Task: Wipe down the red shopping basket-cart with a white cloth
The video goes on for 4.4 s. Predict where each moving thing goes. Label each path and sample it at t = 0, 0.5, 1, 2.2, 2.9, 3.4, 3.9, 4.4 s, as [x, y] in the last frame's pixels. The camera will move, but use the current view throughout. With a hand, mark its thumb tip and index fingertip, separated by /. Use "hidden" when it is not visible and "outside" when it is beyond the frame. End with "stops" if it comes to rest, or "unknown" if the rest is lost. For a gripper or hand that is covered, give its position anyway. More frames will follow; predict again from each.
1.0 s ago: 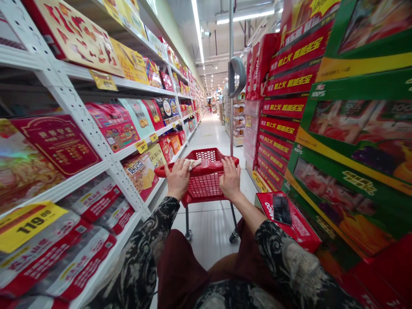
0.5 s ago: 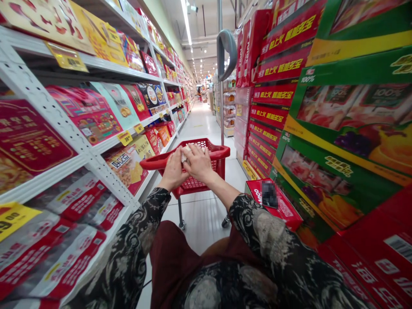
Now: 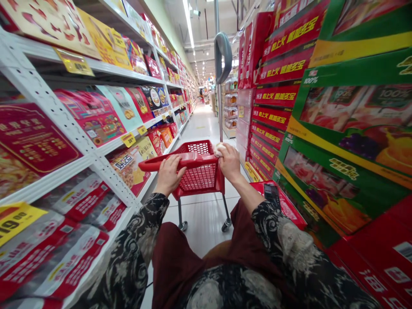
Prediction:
white cloth: [220, 150] [203, 156] [206, 156] [208, 150] [198, 150] [192, 150] [185, 159] [183, 160]
left hand: [184, 167]/[182, 157] [177, 168]/[176, 159] [172, 170]/[171, 160] [183, 169]/[180, 159] [180, 170]/[177, 159] [185, 170]/[184, 160] [184, 170]/[181, 156] [180, 171]/[173, 154]
right hand: [222, 156]/[216, 149] [205, 161]/[200, 155] [208, 160]/[202, 155] [212, 155]/[206, 148] [200, 152]/[197, 147] [193, 154]/[190, 148] [187, 161]/[183, 156] [186, 163]/[181, 155]

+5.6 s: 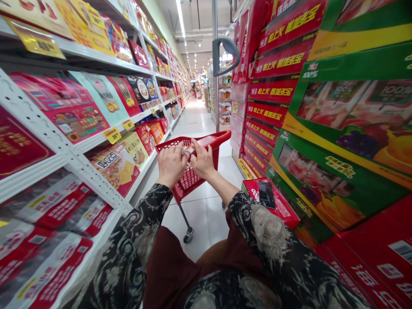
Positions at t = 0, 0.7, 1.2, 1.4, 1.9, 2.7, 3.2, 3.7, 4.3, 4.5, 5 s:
white cloth: [187, 152] [170, 156] [177, 157] [180, 155] [175, 156] [186, 154] [179, 155] [168, 154] [180, 155] [189, 153] [191, 155]
left hand: [185, 154]/[183, 145] [170, 160]/[169, 155] [176, 159]/[176, 154] [178, 158]/[179, 153] [171, 159]/[172, 153] [183, 157]/[184, 152] [178, 159]/[180, 153] [164, 157]/[164, 153] [177, 157]/[178, 154] [187, 158]/[187, 152] [187, 156]/[189, 151]
right hand: [193, 155]/[190, 138] [185, 155]/[184, 139] [188, 155]/[187, 140] [187, 156]/[185, 141] [190, 157]/[188, 144] [192, 157]/[191, 148] [193, 158]/[191, 149] [194, 158]/[192, 148] [197, 154]/[197, 144] [199, 153]/[200, 143] [207, 154]/[208, 144]

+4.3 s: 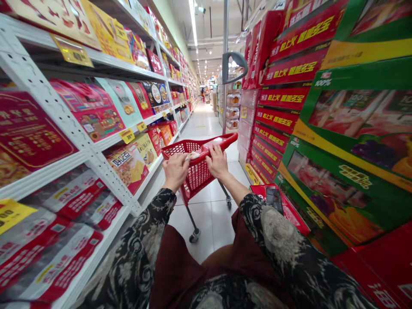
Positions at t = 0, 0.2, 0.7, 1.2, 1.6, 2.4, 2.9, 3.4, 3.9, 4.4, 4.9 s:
red shopping basket-cart: [196, 167] [197, 167] [197, 167] [195, 168] [196, 166] [194, 166] [191, 167] [190, 171] stops
white cloth: [192, 156] [201, 155] [202, 157] [216, 156] [210, 157] [210, 158] [225, 158] [216, 161] [215, 159] [207, 162] [200, 167]
left hand: [189, 158]/[189, 155] [198, 160]/[198, 154] [198, 158]/[200, 154] [213, 161]/[213, 155] [207, 159]/[208, 154] [208, 158]/[209, 155] [221, 166]/[223, 158] [213, 168]/[217, 160] [211, 165]/[214, 158] [204, 168]/[206, 161] [197, 174]/[198, 166]
right hand: [207, 157]/[207, 147] [209, 156]/[210, 146] [217, 156]/[218, 147] [225, 154]/[225, 147] [226, 157]/[227, 149] [224, 157]/[225, 150] [240, 154]/[238, 145] [226, 156]/[223, 150] [225, 163]/[220, 153] [218, 164]/[214, 155] [223, 165]/[218, 156]

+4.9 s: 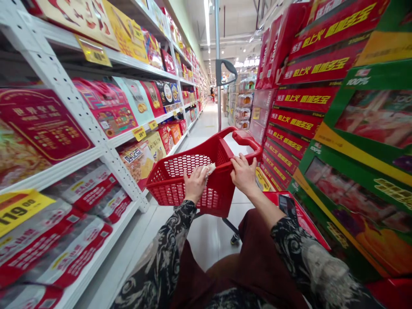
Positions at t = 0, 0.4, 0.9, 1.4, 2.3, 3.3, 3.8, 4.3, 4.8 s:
white cloth: [210, 169] [196, 174] [170, 178] [176, 176] [205, 171] [231, 155] [235, 157] [220, 176] [222, 167]
left hand: [206, 177]/[208, 169] [192, 181]/[194, 174] [168, 184]/[170, 177] [173, 179]/[174, 173] [201, 183]/[201, 168] [200, 184]/[202, 171] [215, 181]/[216, 165] [213, 186]/[213, 165] [206, 187]/[205, 169]
right hand: [234, 169]/[229, 159] [229, 170]/[226, 160] [216, 175]/[212, 167] [216, 178]/[213, 168] [207, 176]/[202, 171] [233, 161]/[228, 156] [238, 163]/[230, 157] [223, 186]/[216, 181] [227, 176]/[220, 171]

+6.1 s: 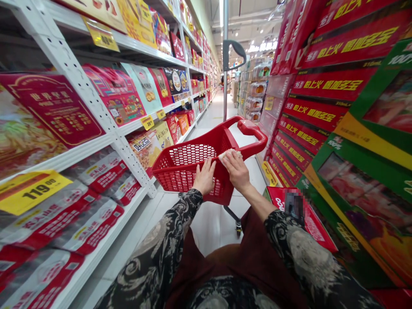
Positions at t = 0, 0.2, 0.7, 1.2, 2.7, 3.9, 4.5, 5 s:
red shopping basket-cart: [204, 164] [204, 164] [204, 165] [205, 164] [215, 160] stops
white cloth: [224, 156] [224, 158] [218, 173] [217, 169] [213, 173] [204, 164] [203, 172] [195, 173]
left hand: [212, 180]/[215, 162] [207, 180]/[210, 163] [202, 183]/[202, 165] unknown
right hand: [230, 167]/[222, 161] [228, 167]/[219, 160] [223, 179]/[214, 175] [221, 177]/[213, 172] [217, 181]/[210, 175] [207, 170]/[200, 164] [207, 178]/[200, 172] [199, 182]/[193, 176]

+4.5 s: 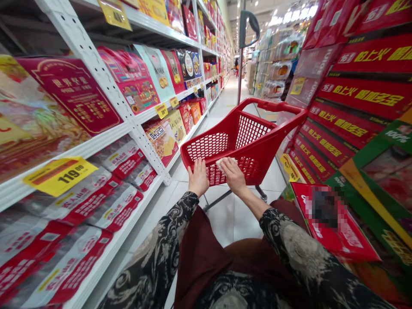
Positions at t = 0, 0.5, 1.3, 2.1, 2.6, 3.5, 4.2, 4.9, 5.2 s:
white cloth: [222, 163] [214, 164] [209, 165] [212, 167] [223, 163] [229, 165] [238, 171] [233, 180] [240, 172]
left hand: [206, 179]/[206, 161] [206, 182]/[206, 164] [202, 185]/[200, 167] [205, 187]/[205, 168] [208, 186]/[211, 168] [220, 185]/[223, 167] [220, 185]/[225, 167] stops
right hand: [227, 170]/[219, 164] [218, 173]/[211, 167] [211, 175]/[204, 170] [217, 177]/[209, 171] [228, 171]/[222, 162] [231, 170]/[226, 165] [242, 181]/[234, 174] [240, 188]/[230, 181] [246, 181]/[239, 173]

